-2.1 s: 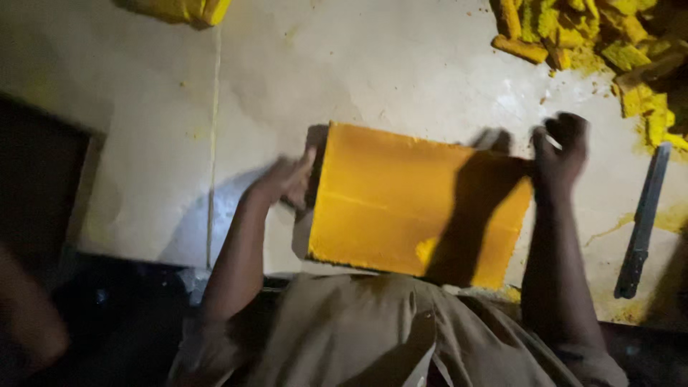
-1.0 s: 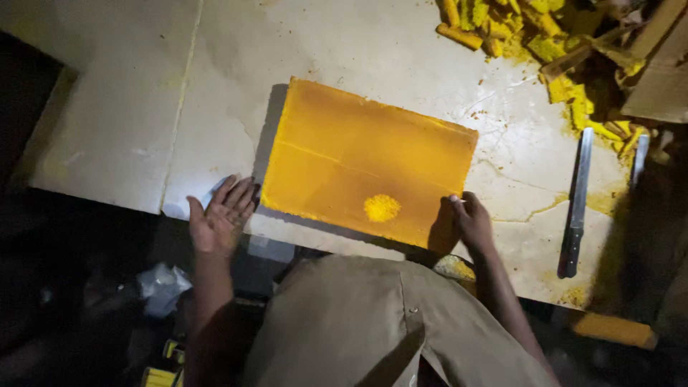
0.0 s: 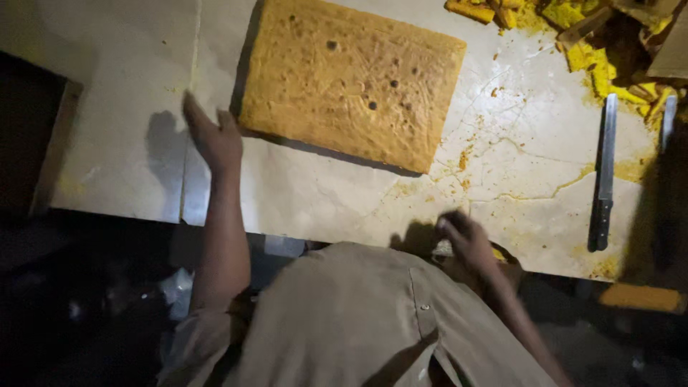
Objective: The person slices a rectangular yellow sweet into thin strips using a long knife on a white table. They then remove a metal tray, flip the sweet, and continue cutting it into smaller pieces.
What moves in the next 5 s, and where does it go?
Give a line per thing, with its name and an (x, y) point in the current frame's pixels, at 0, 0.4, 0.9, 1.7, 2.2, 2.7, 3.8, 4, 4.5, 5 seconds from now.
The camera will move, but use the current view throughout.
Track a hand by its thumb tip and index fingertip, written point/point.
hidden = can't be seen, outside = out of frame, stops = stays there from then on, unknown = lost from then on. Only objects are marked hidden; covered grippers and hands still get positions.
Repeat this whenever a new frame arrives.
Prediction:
large yellow cake slab: (353, 84) (353, 84) (353, 84) (351, 89) (383, 157) stops
long black-handled knife: (604, 174) (604, 174) (604, 174) (604, 174) (604, 174) (589, 180) (393, 126) (394, 124) (401, 108) (387, 167)
left hand: (226, 106)/(191, 91) (451, 220)/(440, 187) (368, 209)/(365, 185) (298, 64)/(284, 16) (321, 153)/(307, 117) (317, 195)/(297, 163) (320, 213)/(319, 155) (347, 207)/(356, 168) (349, 210)/(360, 167) (357, 212)/(360, 161)
right hand: (441, 222)/(439, 222) (468, 281)/(469, 267) (417, 254)/(417, 224) (415, 73)/(432, 50) (547, 146)/(582, 126) (554, 218)/(573, 205) (372, 177)/(389, 162) (368, 172)/(392, 161) (384, 134)/(400, 130) (371, 215)/(389, 197)

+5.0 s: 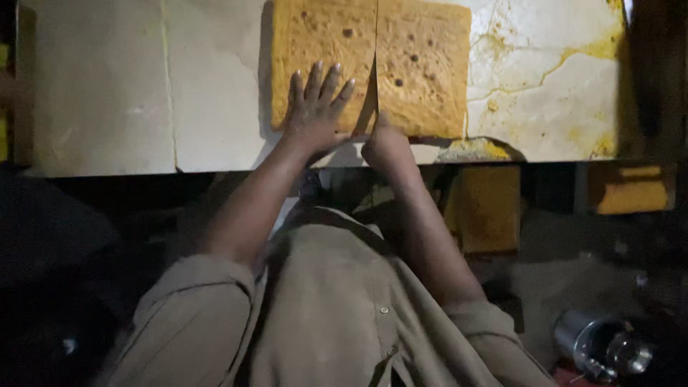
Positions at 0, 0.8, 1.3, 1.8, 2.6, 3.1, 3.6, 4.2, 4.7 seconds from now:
long black-handled knife: (377, 81) (332, 15) (329, 15) (329, 67) (406, 91) (424, 32) (427, 26) (422, 110) (415, 154)
left hand: (355, 138)/(349, 82) (290, 137)/(292, 88) (302, 142)/(293, 89) (308, 137)/(293, 74) (303, 143)/(287, 82) (377, 153)/(389, 95) (378, 117)/(387, 88) (389, 141)/(401, 81) (393, 142)/(403, 84)
right hand: (370, 140)/(383, 119) (327, 89)/(344, 61) (324, 84)/(335, 70) (327, 113)/(337, 93) (396, 149)/(405, 137) (407, 94)/(423, 83) (408, 72)/(419, 72) (409, 144)/(418, 128) (412, 179)/(420, 160)

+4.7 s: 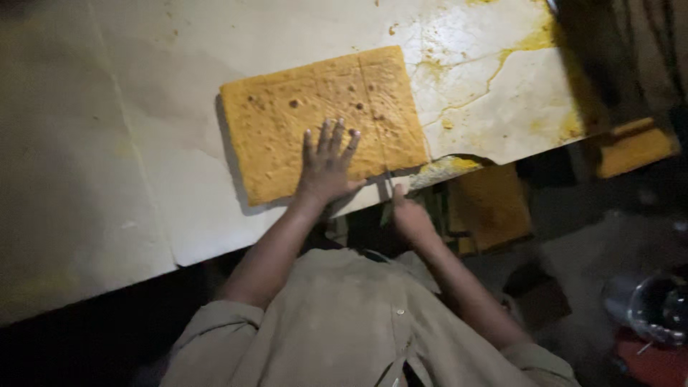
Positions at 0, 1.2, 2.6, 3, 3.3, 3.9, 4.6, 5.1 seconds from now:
long black-handled knife: (390, 185) (422, 180) (474, 152) (463, 101) (393, 138) (382, 176) (379, 186) (430, 182)
narrow yellow cake block: hidden hidden (436, 75) (407, 107) (328, 172) (319, 181) stops
small yellow cake trimming: hidden hidden hidden hidden hidden hidden (376, 168) (372, 113)
left hand: (364, 183)/(357, 131) (393, 127)/(379, 99) (432, 53)/(433, 23) (380, 106)/(364, 72) (320, 192)/(283, 166) (376, 182)/(361, 140) (371, 170)/(358, 138) (386, 184)/(387, 148)
right hand: (395, 206)/(399, 186) (460, 182)/(444, 162) (447, 177)/(465, 172) (451, 155)/(455, 147) (404, 180)/(401, 178) (401, 226)/(402, 205) (393, 239)/(397, 218) (429, 232)/(436, 216)

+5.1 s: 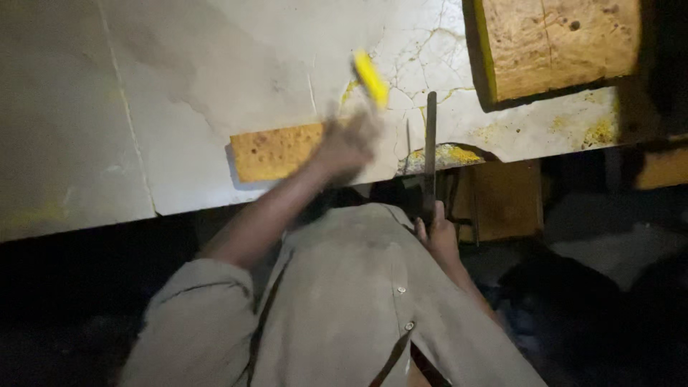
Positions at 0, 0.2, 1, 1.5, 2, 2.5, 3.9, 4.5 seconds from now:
long black-handled knife: (430, 167) (425, 166) (292, 43) (311, 98) (316, 132) (335, 143) (388, 127) (356, 127)
narrow yellow cake block: (298, 152) (297, 151) (281, 106) (275, 101) (275, 101) (275, 101) (292, 149) (284, 152)
left hand: (376, 163)/(383, 123) (360, 165)/(373, 143) (292, 70)/(286, 39) (299, 78)/(280, 38) (300, 114)/(290, 76) (321, 157)/(316, 119) (335, 176)/(332, 115) (342, 142)/(334, 115)
right hand: (418, 221)/(429, 205) (422, 220)/(432, 204) (301, 92)/(310, 79) (327, 155)/(329, 127) (331, 188)/(334, 160) (346, 185)/(352, 175) (394, 182)/(404, 163) (364, 182)/(376, 160)

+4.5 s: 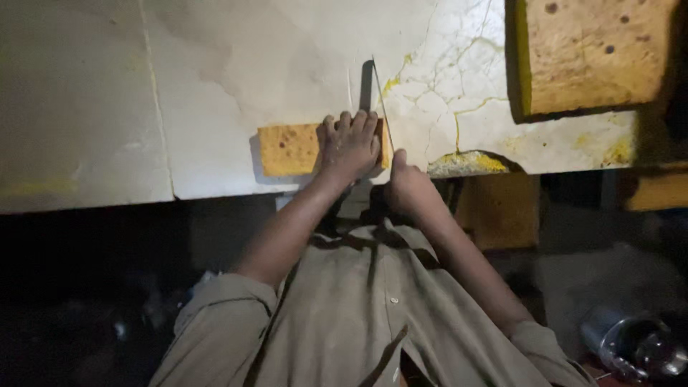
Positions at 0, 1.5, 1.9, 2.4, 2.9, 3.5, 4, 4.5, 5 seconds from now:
long black-handled knife: (387, 127) (375, 117) (384, 150) (393, 191) (367, 140) (361, 121) (369, 123) (367, 157) (380, 193)
left hand: (376, 140)/(371, 113) (374, 139)/(365, 106) (375, 143)/(368, 109) (369, 144)/(361, 109) (363, 141)/(356, 107) (358, 140)/(349, 105) (358, 136)/(350, 102) (357, 142)/(347, 105) (349, 143)/(339, 108)
right hand: (389, 181)/(402, 162) (371, 182)/(388, 158) (385, 212)/(399, 179) (403, 219)/(403, 239) (358, 209)/(384, 168) (361, 182)/(377, 155) (368, 185)/(382, 154) (375, 194)/(384, 212) (387, 229)/(398, 235)

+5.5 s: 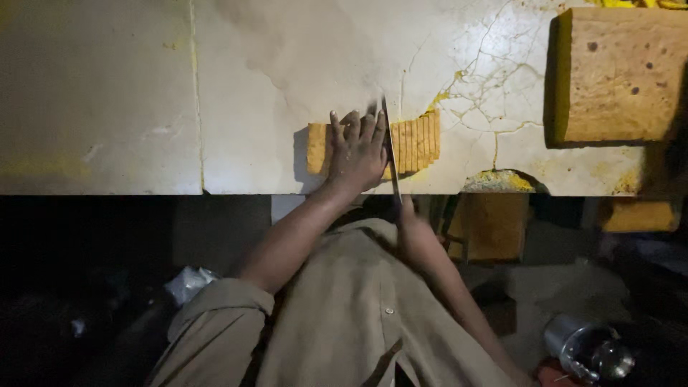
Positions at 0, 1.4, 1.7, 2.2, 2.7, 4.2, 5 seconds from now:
long black-handled knife: (392, 167) (391, 199) (381, 132) (374, 163) (382, 198) (366, 173) (360, 135)
left hand: (383, 151)/(378, 115) (373, 150)/(369, 115) (373, 138)/(367, 103) (369, 147)/(363, 110) (365, 148)/(359, 112) (358, 147)/(352, 109) (351, 140)/(343, 103)
right hand: (383, 233)/(406, 196) (387, 240)/(397, 246) (369, 194)/(391, 160) (379, 218)/(388, 190) (376, 236)/(381, 234) (377, 212)/(379, 235) (357, 197)/(371, 166)

